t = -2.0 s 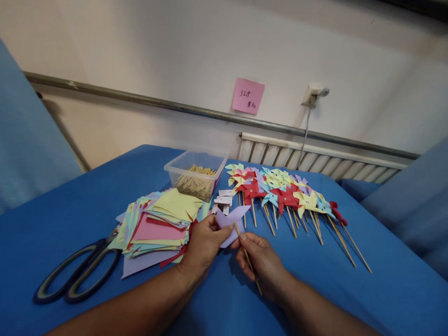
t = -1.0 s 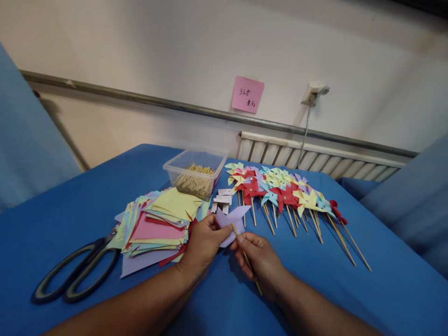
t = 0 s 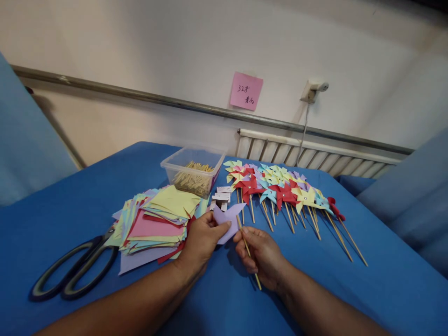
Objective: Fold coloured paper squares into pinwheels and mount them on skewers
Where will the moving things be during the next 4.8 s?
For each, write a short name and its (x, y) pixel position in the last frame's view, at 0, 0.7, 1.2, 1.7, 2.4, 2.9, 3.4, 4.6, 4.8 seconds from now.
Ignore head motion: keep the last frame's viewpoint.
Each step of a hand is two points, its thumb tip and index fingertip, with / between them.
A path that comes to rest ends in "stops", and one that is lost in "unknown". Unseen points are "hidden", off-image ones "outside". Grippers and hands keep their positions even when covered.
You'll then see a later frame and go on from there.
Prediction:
right hand: (242, 225)/(236, 239) (239, 227)/(234, 242) (239, 228)/(235, 243) (238, 229)/(234, 244) (237, 227)/(237, 240) (237, 229)/(237, 242) stops

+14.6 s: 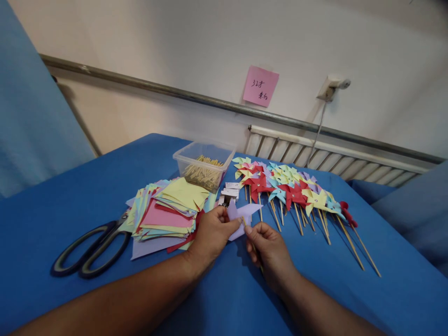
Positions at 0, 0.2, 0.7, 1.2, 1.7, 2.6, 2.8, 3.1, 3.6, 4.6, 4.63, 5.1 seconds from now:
wooden skewer: (254, 248) (255, 249) (256, 251) (255, 251) (255, 251) (255, 252) (255, 251) (255, 250) (255, 250) (254, 248) (254, 248) (264, 226)
right hand: (247, 226)/(254, 240) (247, 227)/(253, 239) (248, 226)/(253, 241) (250, 225)/(251, 240) (249, 225)/(250, 240) (247, 226)/(253, 241) (247, 226)/(254, 241) (246, 228)/(252, 241) (246, 228)/(253, 241) (246, 229)/(251, 241) (246, 228)/(251, 241) (273, 213)/(274, 219)

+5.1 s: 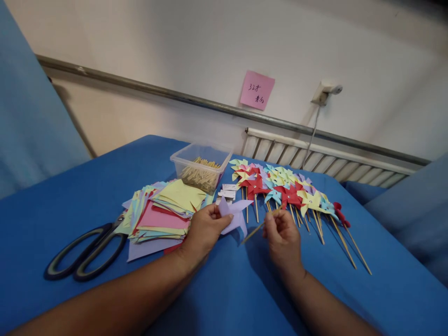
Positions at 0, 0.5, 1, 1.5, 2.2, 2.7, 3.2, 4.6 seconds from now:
wooden skewer: (260, 227) (266, 277) (255, 248) (253, 243) (253, 245) (253, 246) (251, 242) (250, 237)
right hand: (269, 214)/(269, 220) (246, 261)/(235, 267) (245, 221)/(247, 227) (245, 217)/(246, 227) (243, 221)/(246, 230) (242, 223)/(246, 234) (244, 222)/(249, 237) (242, 226)/(249, 234)

